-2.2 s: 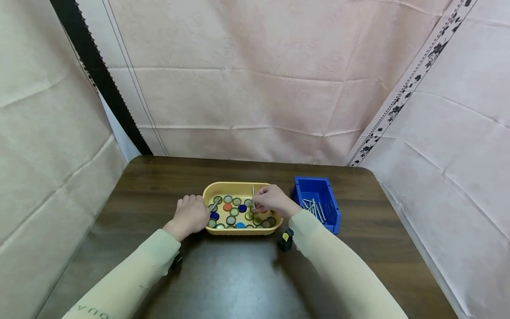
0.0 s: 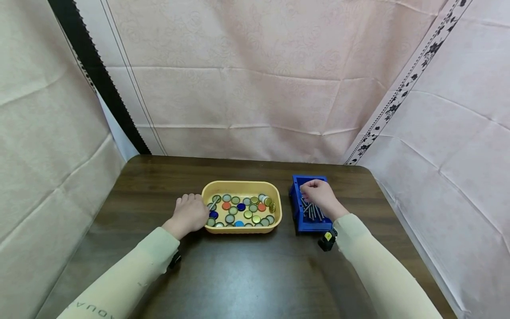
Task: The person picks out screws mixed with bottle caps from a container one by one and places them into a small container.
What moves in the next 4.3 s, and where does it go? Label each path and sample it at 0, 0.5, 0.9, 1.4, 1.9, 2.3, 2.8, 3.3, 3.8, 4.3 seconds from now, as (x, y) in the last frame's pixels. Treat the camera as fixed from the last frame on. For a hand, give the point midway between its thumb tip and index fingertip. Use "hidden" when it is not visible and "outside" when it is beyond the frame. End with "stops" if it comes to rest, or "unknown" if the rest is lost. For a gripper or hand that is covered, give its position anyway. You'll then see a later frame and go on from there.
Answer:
long silver screw: (214, 205) (214, 205) (214, 205) (214, 205) (219, 202) (224, 200) (230, 198) (279, 186) (309, 192) (307, 199)
right hand: (300, 188) (273, 184) (242, 194) (217, 200) (213, 204) (213, 205) (227, 199) (274, 187) (305, 195) (309, 202)

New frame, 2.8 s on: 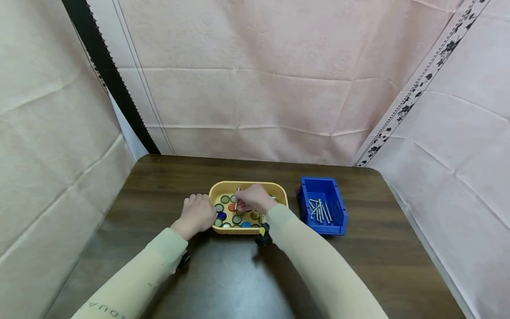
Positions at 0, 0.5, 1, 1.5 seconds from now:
long silver screw: (237, 198) (286, 187) (317, 194) (315, 201)
right hand: (234, 199) (282, 188) (313, 197) (317, 204)

